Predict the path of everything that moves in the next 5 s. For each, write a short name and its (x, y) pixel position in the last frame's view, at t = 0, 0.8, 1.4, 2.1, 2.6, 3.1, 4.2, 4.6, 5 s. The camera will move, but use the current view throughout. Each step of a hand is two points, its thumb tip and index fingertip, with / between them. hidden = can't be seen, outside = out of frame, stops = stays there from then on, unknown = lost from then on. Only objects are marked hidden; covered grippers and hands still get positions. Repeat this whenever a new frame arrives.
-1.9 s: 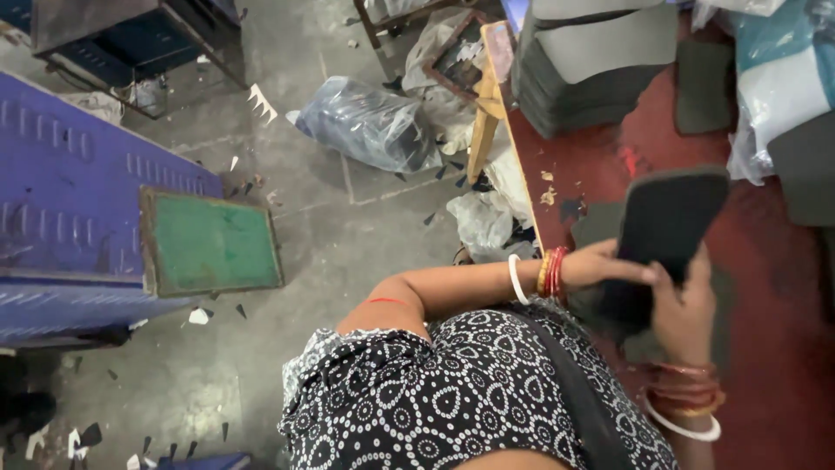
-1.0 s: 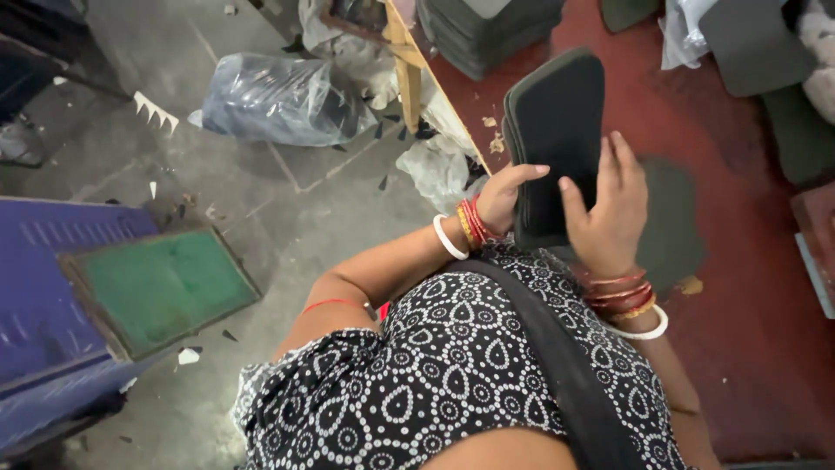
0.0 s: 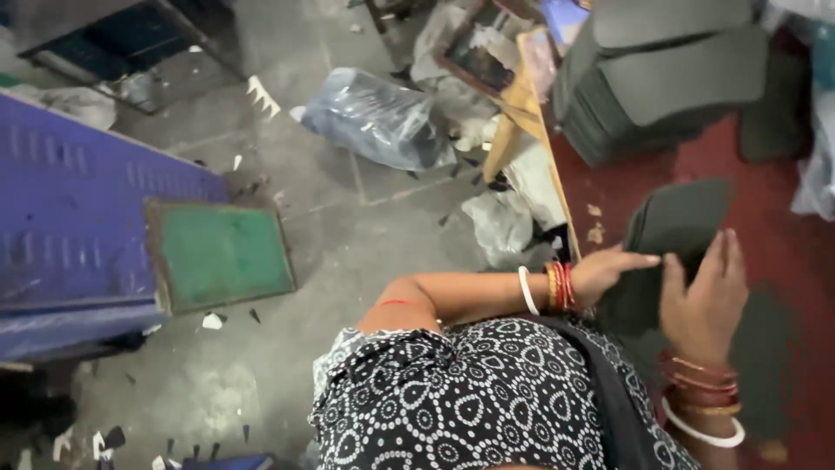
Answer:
stack of dark insole-shaped fabric pieces: (663, 251) (631, 238) (582, 204) (617, 219) (647, 235) (619, 217) (622, 241) (630, 236) (604, 216)
left hand: (646, 261)/(665, 262) (609, 240)/(625, 250) (569, 211)/(601, 214) (614, 238)/(637, 245) (626, 245)/(648, 245) (604, 230)/(626, 234) (610, 227)/(645, 239) (609, 247)/(625, 245) (592, 215)/(614, 218)
right hand: (675, 257)/(717, 237) (688, 286)/(685, 266) (690, 287)/(713, 255) (665, 280)/(704, 262) (646, 256)/(701, 235) (617, 254)/(675, 228) (759, 327)/(787, 314) (617, 266)/(675, 243) (653, 282)/(667, 272)

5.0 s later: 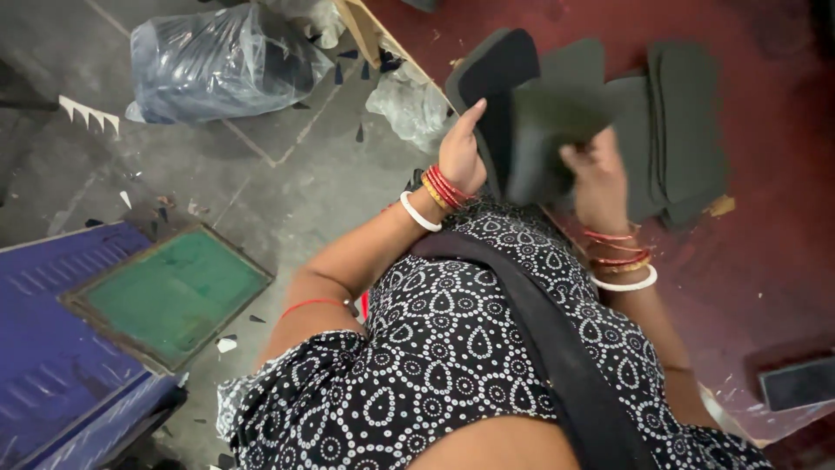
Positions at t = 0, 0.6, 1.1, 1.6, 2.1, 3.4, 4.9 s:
stack of dark insole-shaped fabric pieces: (493, 98) (507, 116) (510, 113) (525, 131) (574, 120) (570, 56) (593, 69)
left hand: (479, 106)/(502, 97) (487, 99)/(526, 95) (495, 103)/(534, 103) (507, 119)/(522, 104) (519, 134)/(523, 122) (548, 66)/(526, 27) (580, 72)/(592, 35)
right hand: (564, 149)/(574, 131) (688, 139)/(705, 121) (531, 151)/(546, 115) (550, 157)/(555, 134) (696, 136)/(719, 119) (655, 97)/(656, 84) (616, 84)/(623, 39)

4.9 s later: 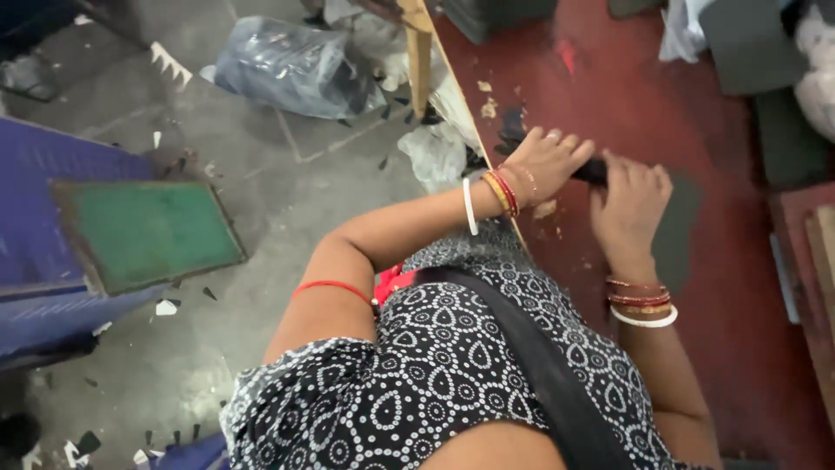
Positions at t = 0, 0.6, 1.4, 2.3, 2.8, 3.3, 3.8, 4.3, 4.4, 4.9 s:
stack of dark insole-shaped fabric pieces: (581, 167) (567, 178) (572, 173) (573, 172) (555, 189) (556, 200) (518, 162) (520, 158) (520, 159) (545, 170)
left hand: (569, 165)/(588, 139) (533, 176)/(519, 110) (530, 175)/(536, 119) (531, 170)/(545, 142) (517, 178)/(529, 160) (520, 180)/(532, 140) (509, 175)/(504, 158) (512, 173)/(508, 158) (512, 172)/(509, 156) (500, 147)/(513, 154)
right hand: (594, 186)/(610, 151) (604, 203)/(662, 156) (590, 210)/(631, 159) (594, 203)/(612, 179) (586, 187)/(572, 184) (612, 172)/(618, 162) (579, 188)/(576, 174) (581, 188)/(582, 167) (582, 187)/(582, 166) (578, 147)/(564, 138)

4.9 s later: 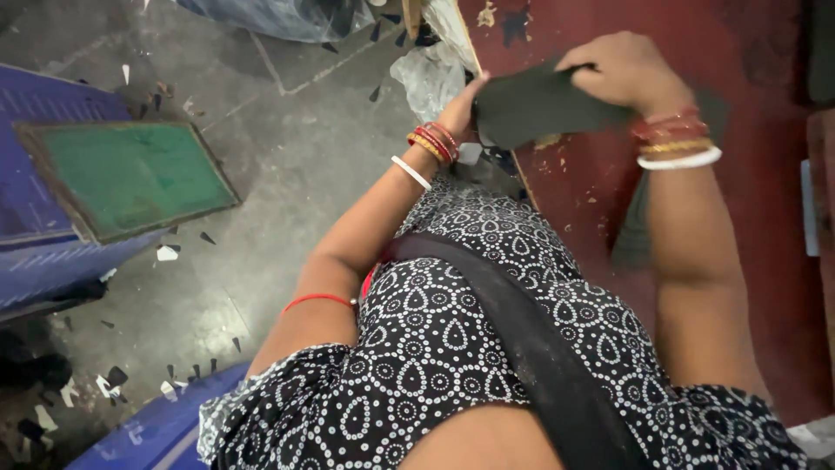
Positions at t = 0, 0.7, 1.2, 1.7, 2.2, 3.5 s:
stack of dark insole-shaped fabric pieces: (541, 104) (524, 103) (556, 103) (564, 105) (518, 113) (513, 186)
left hand: (489, 80)/(505, 86) (496, 116)/(486, 82) (503, 129)/(497, 98) (503, 132)/(491, 100) (501, 135)/(487, 106) (507, 136)/(520, 109)
right hand: (579, 76)/(563, 64) (582, 82)/(581, 69) (547, 123)/(543, 138) (568, 122)/(577, 121) (690, 166)/(733, 143) (597, 161)/(613, 139)

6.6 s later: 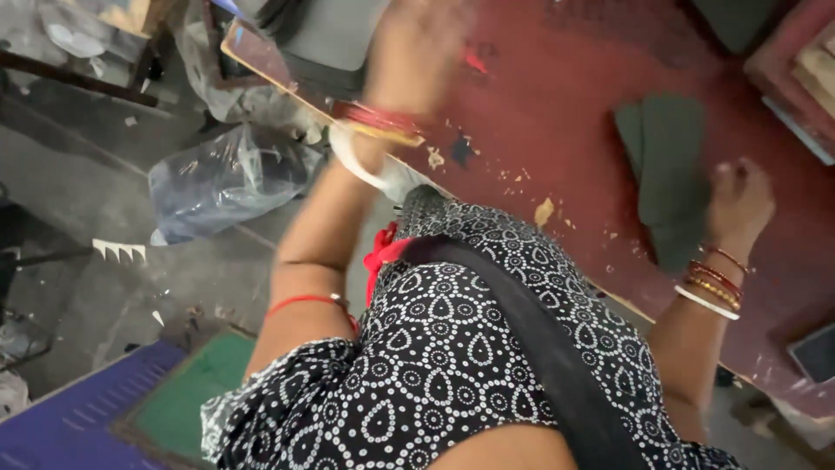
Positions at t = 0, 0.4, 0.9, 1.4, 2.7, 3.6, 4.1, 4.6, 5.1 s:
stack of dark green fabric pieces: (668, 176) (605, 139) (604, 110) (576, 134) (582, 121) (579, 139) (575, 145) (560, 131) (562, 109)
left hand: (502, 68)/(505, 52) (595, 171)/(596, 164) (555, 137)/(513, 109) (540, 155)/(534, 122) (538, 136)/(535, 113) (542, 146)/(539, 124) (539, 143)/(535, 125) (527, 136)/(511, 108) (524, 139)/(509, 114)
right hand: (722, 172)/(731, 166) (616, 145)/(651, 130) (613, 121)/(623, 86) (602, 141)/(593, 109) (625, 134)/(629, 101) (614, 119)/(601, 108) (599, 131)/(585, 117) (588, 106)/(595, 113) (655, 40)/(655, 37)

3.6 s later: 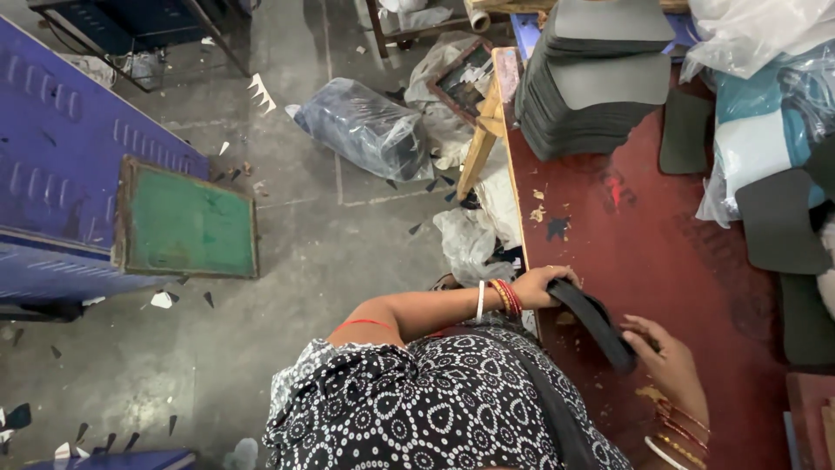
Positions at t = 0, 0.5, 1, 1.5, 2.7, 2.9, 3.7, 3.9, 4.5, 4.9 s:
stack of dark green fabric pieces: (594, 324) (587, 325) (585, 306) (600, 293) (602, 286) (611, 281) (597, 300) (607, 297) (602, 303) (592, 302)
dark insole-shaped fabric piece: hidden hidden hidden (722, 277) outside stops
left hand: (564, 303)/(576, 287) (564, 299)/(573, 284) (561, 286)/(568, 258) (557, 286)/(562, 260) (555, 285)/(575, 263) (557, 276)/(585, 256) (548, 274)/(568, 259) (570, 274)/(582, 262) (606, 319)/(640, 308) (603, 319)/(631, 308)
right hand: (629, 335)/(628, 319) (612, 333)/(611, 314) (619, 309)/(620, 319) (704, 312)/(706, 310) (631, 299)/(692, 278) (626, 308)/(652, 291) (625, 335)/(647, 313) (623, 334)/(644, 315) (616, 333)/(635, 315) (615, 336)/(634, 319)

